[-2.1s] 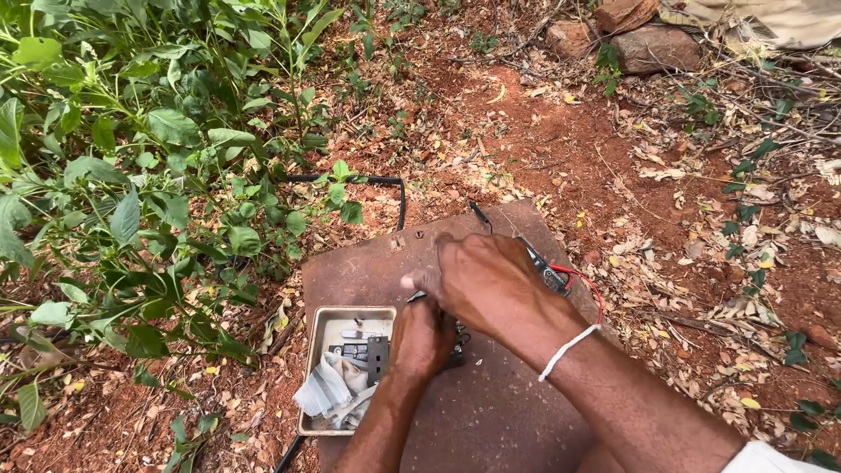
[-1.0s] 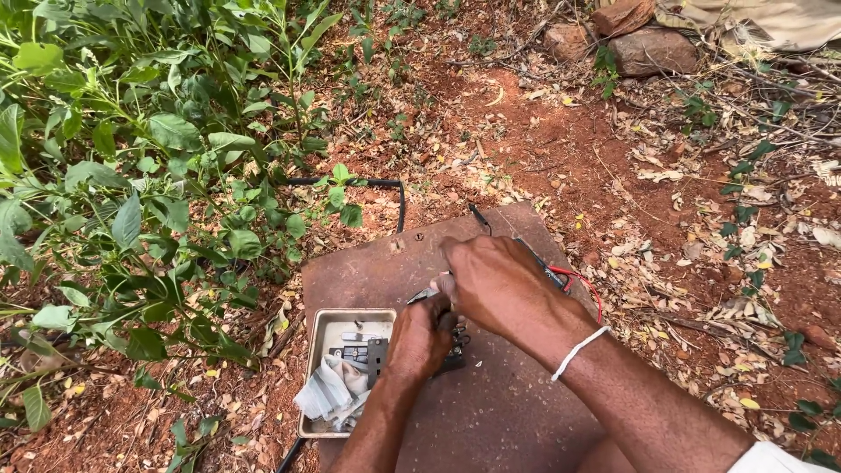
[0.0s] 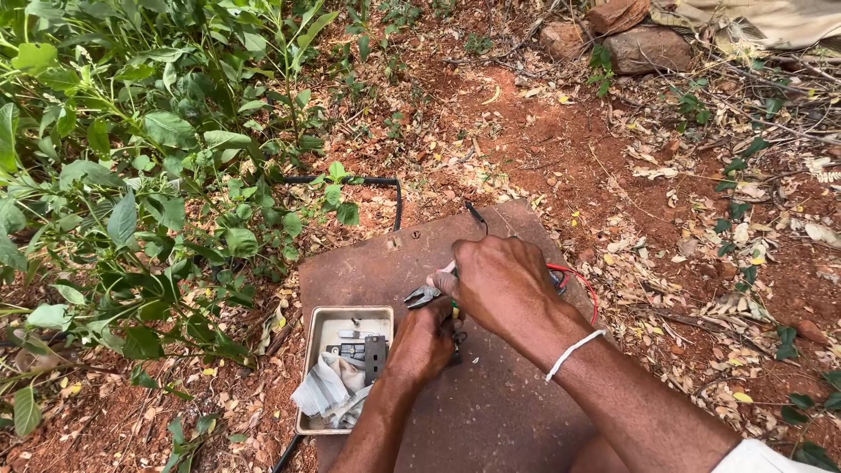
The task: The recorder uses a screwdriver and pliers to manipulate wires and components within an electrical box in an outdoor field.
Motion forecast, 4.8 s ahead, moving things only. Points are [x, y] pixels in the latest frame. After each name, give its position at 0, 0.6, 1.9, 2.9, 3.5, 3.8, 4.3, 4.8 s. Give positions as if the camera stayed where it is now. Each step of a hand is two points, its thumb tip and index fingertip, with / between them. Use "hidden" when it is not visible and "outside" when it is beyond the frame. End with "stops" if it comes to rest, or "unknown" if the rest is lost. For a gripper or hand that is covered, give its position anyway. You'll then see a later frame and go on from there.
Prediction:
left hand: [445, 322]/[458, 312] [447, 316]/[456, 298] [455, 313]/[456, 301] [452, 319]/[452, 319] [452, 332]/[453, 324] [451, 330]/[448, 331] [451, 332]/[451, 331] [448, 333]/[456, 320]
right hand: [441, 282]/[471, 272] [468, 304]/[443, 262] [461, 279]/[470, 273] [446, 296]/[465, 277] [454, 300]/[446, 280] [445, 302]/[450, 274] [444, 302]/[459, 282] [460, 298]/[460, 281]

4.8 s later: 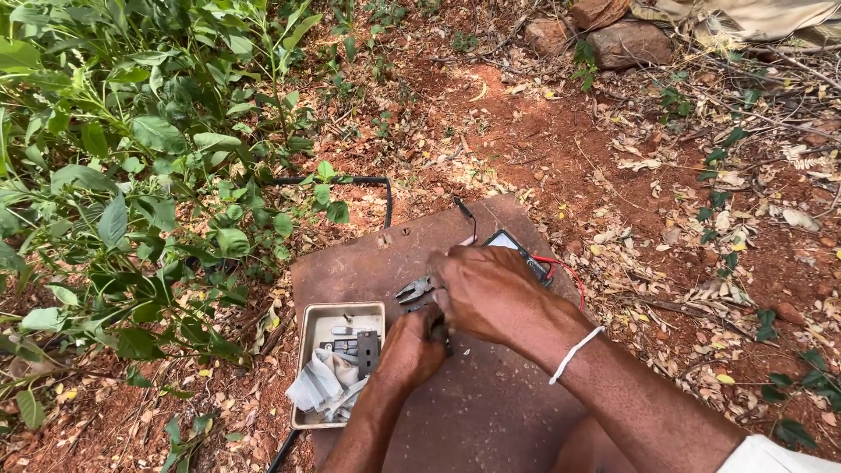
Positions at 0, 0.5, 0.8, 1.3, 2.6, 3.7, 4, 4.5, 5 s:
green-handled screwdriver: [439, 295] [441, 301] [442, 305] hidden [446, 303] [446, 291] [446, 288] [437, 291] [414, 288]
left hand: [439, 329]/[446, 316] [438, 324]/[445, 301] [443, 318]/[446, 314] [440, 322]/[448, 305] [443, 318]/[450, 311] [447, 326]/[450, 319] [440, 319]/[446, 318] [431, 317]/[443, 316] [417, 321]/[427, 301]
right hand: [448, 293]/[447, 276] [459, 302]/[436, 264] [469, 298]/[445, 289] [436, 311]/[449, 264] [449, 301]/[447, 279] [445, 296]/[441, 276] [440, 294]/[438, 264] [430, 299]/[431, 259] [399, 283]/[406, 260]

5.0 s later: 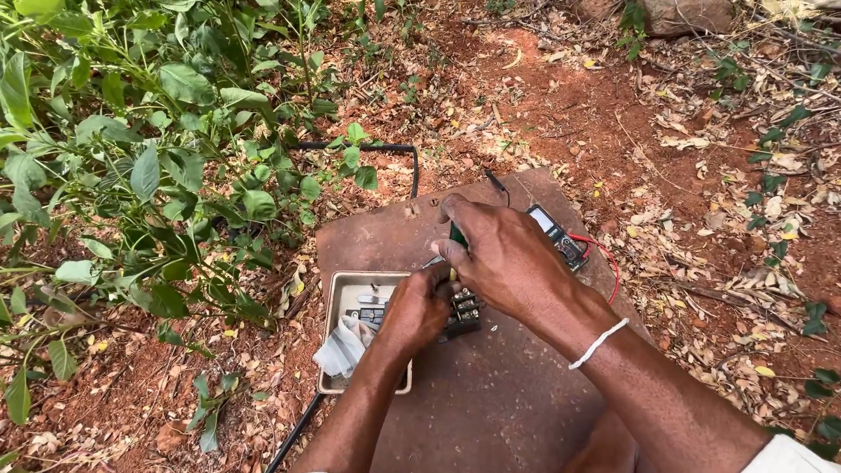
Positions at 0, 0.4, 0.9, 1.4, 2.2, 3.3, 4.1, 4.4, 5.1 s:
green-handled screwdriver: [456, 250] [441, 246] [437, 242] [432, 242] [430, 237] [433, 246] [441, 240] [435, 232] [436, 247]
left hand: [451, 286]/[460, 267] [434, 288]/[448, 270] [428, 281]/[443, 265] [428, 280]/[442, 270] [437, 280]/[434, 281] [431, 277]/[440, 276] stops
right hand: [441, 243]/[449, 220] [424, 248]/[437, 222] [415, 242]/[440, 218] [420, 238]/[424, 217] [417, 244]/[438, 226] [414, 242]/[441, 213] [423, 238]/[458, 234] [416, 239]/[446, 213] [426, 253]/[434, 213]

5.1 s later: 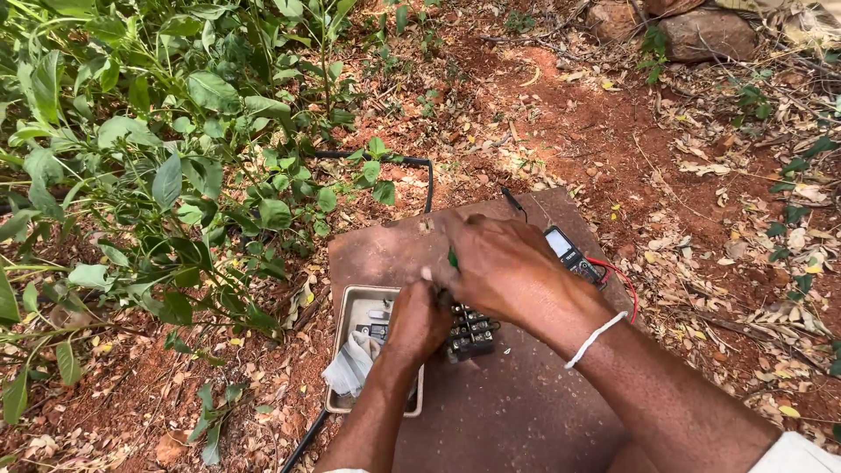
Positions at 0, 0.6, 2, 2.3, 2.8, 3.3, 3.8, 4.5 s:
right hand: [443, 270]/[452, 230] [463, 268]/[456, 241] [443, 281]/[454, 239] [464, 284]/[444, 253] [439, 276]/[462, 249] [468, 265]/[464, 250] [448, 285]/[441, 240] [452, 285]/[436, 239]

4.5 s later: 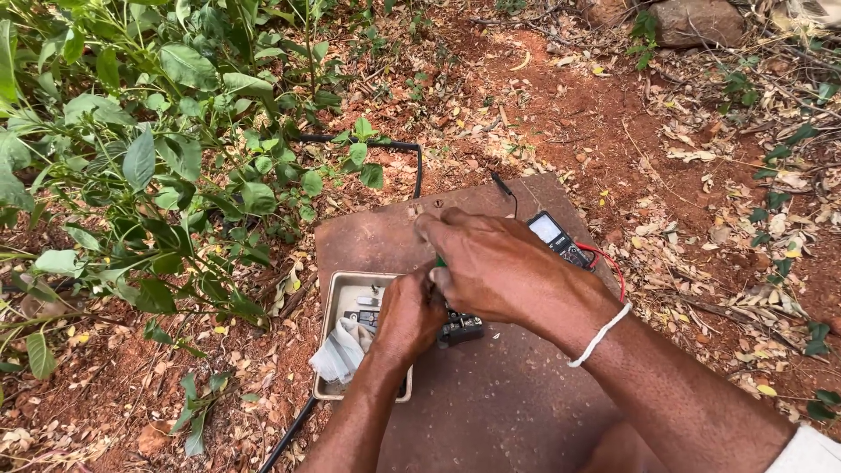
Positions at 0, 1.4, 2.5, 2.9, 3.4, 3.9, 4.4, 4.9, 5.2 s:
green-handled screwdriver: [440, 267] [447, 265] [442, 269] [446, 261] [447, 265] [449, 270] [449, 262] [451, 279] [455, 283]
left hand: [437, 285]/[445, 284] [447, 304]/[447, 303] [439, 303]/[446, 298] [441, 300]/[446, 301] [446, 300]/[450, 283] [442, 299]/[453, 296] [441, 295]/[438, 294] [453, 299]/[457, 291] [456, 312]/[459, 307]
right hand: [445, 273]/[428, 226] [437, 271]/[451, 249] [438, 274]/[440, 232] [429, 267]/[457, 234] [453, 265]/[445, 247] [451, 277]/[445, 235] [431, 270]/[463, 238] [445, 264]/[454, 252] [443, 262]/[455, 248]

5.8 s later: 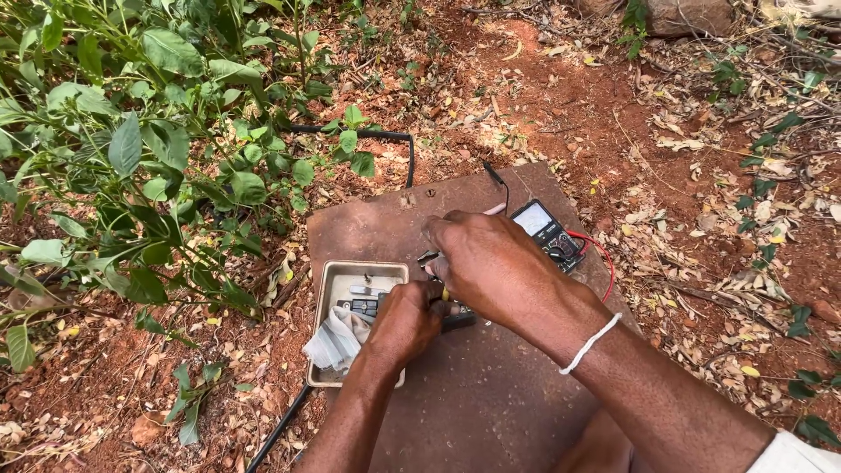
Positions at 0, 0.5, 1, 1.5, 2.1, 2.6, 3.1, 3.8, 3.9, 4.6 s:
green-handled screwdriver: [445, 281] [446, 282] [448, 270] [447, 259] [444, 272] [447, 276] [443, 278] [444, 276] [447, 262] [426, 236]
left hand: [451, 306]/[451, 303] [453, 307]/[451, 301] [442, 305]/[454, 295] [446, 298]/[445, 295] [437, 300]/[445, 299] [444, 296]/[445, 290] [443, 298]/[446, 293] [442, 298]/[447, 289] [439, 299]/[443, 300] [426, 284]/[425, 277]
right hand: [453, 265]/[441, 244] [453, 268]/[443, 245] [435, 281]/[442, 234] [438, 268]/[468, 249] [428, 289]/[430, 231] [437, 265]/[463, 250] [442, 268]/[442, 246] [452, 268]/[434, 232] [427, 271]/[445, 228] [498, 213]/[488, 226]

